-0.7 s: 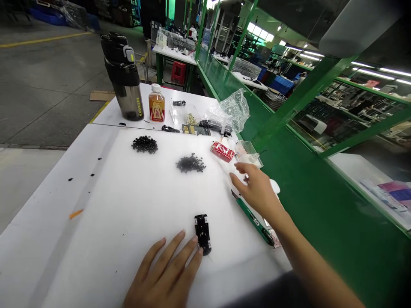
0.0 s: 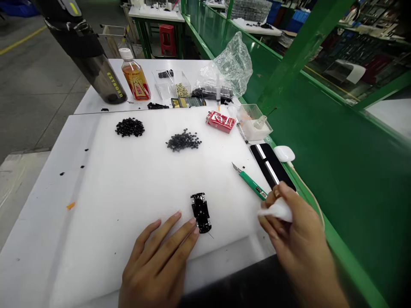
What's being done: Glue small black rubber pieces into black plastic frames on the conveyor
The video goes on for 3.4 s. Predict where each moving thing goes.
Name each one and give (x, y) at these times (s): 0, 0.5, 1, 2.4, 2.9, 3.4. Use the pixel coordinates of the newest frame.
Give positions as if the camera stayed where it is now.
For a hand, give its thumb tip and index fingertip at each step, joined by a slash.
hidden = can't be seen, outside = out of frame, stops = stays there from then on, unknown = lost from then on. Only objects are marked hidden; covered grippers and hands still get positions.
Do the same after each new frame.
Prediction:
small white glue bottle: (278, 210) (250, 207) (248, 207) (222, 171) stops
thin metal pick tool: hidden hidden hidden hidden (264, 187) (219, 206)
right hand: (278, 187)/(276, 201) (234, 189)/(240, 209) (233, 190)/(238, 210) (265, 134)/(263, 118) (309, 165)/(323, 147) (225, 200)/(229, 183)

